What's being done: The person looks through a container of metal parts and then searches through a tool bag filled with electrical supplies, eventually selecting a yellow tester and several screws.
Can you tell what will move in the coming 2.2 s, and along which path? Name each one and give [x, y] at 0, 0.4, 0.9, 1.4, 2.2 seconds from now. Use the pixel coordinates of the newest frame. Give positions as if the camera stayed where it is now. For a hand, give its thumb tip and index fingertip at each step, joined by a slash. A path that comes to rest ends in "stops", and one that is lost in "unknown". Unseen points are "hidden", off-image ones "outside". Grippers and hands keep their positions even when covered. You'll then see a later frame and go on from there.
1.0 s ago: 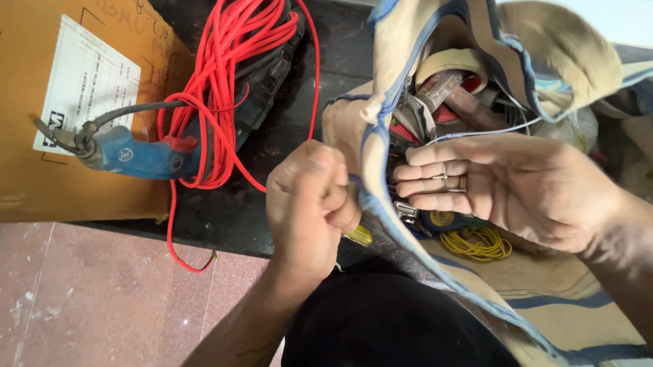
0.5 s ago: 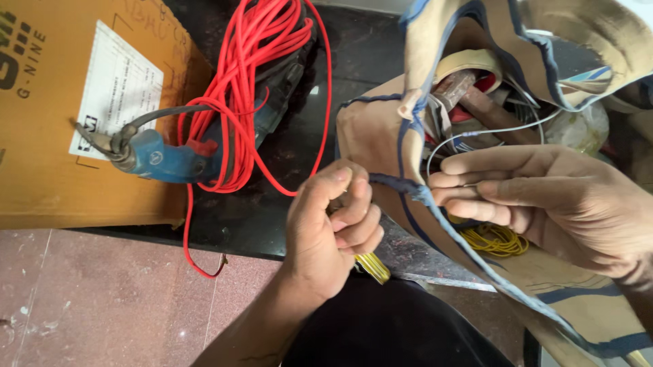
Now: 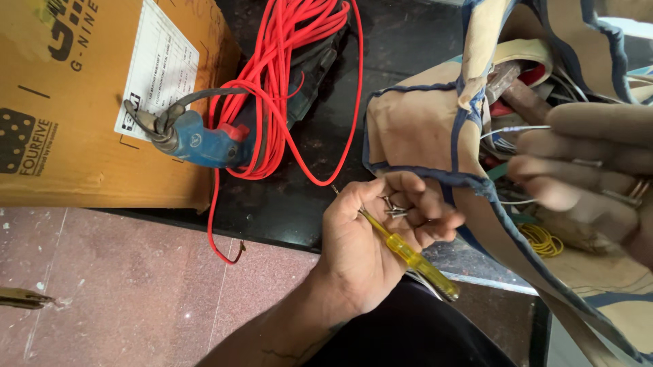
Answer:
yellow tester screwdriver: [406, 252] [422, 276] outside outside outside
bunch of small metal screws: [394, 208] [403, 234] [379, 341] outside hidden
left hand: [374, 179]/[417, 191] [376, 197]/[417, 207] [347, 312]/[397, 279] outside outside
right hand: [598, 128]/[529, 123] [486, 190]/[411, 204] outside/[414, 319] outside outside

